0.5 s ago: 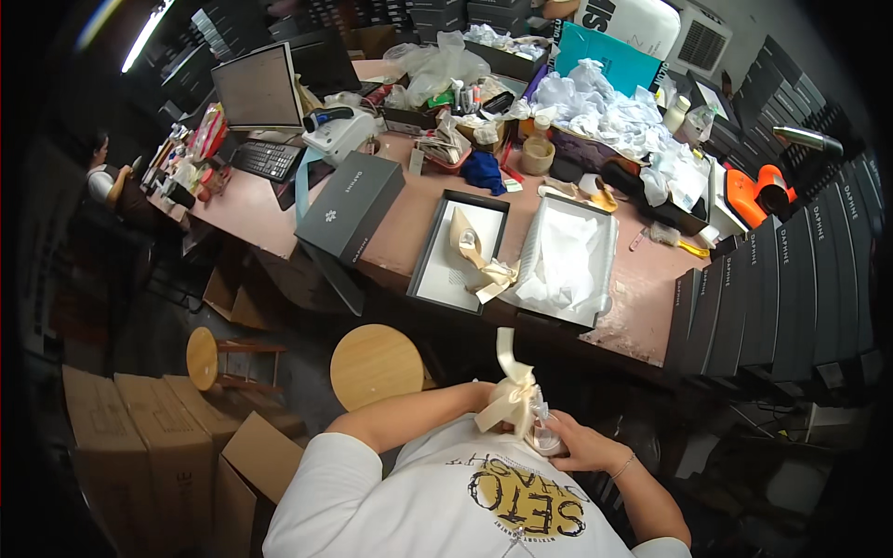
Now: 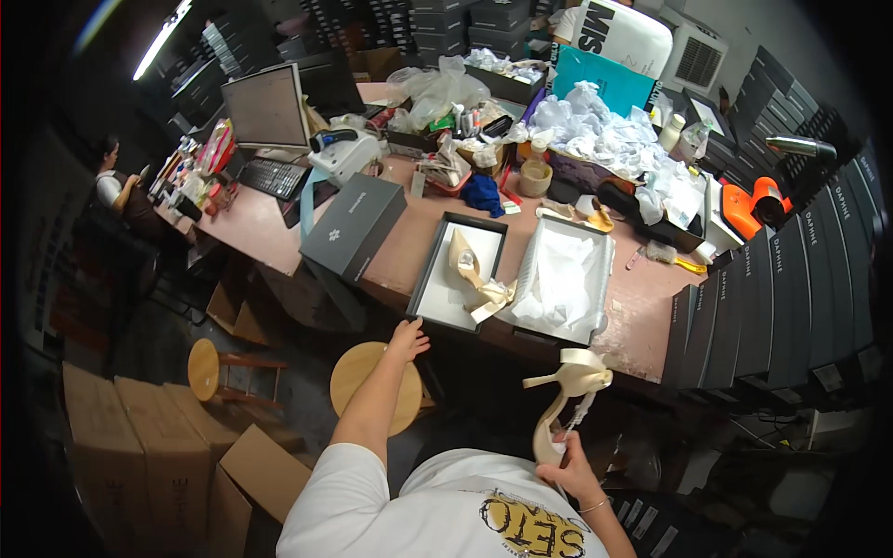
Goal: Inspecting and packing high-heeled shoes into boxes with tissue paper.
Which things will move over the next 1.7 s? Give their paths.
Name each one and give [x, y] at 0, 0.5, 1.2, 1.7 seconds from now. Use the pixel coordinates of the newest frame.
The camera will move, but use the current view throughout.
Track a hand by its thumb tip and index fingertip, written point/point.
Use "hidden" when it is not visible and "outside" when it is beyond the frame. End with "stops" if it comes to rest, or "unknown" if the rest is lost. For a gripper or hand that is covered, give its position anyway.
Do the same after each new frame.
cream high-heeled shoe with ribbon bow: [562, 405] [521, 329] [508, 309] [443, 330]
left hand: [420, 315]/[411, 319] [441, 352]/[442, 344] [380, 443]/[385, 445] [400, 365]/[404, 349]
right hand: [534, 471]/[555, 444] [460, 369]/[478, 343] [442, 324]/[449, 298] [439, 390]/[445, 356]

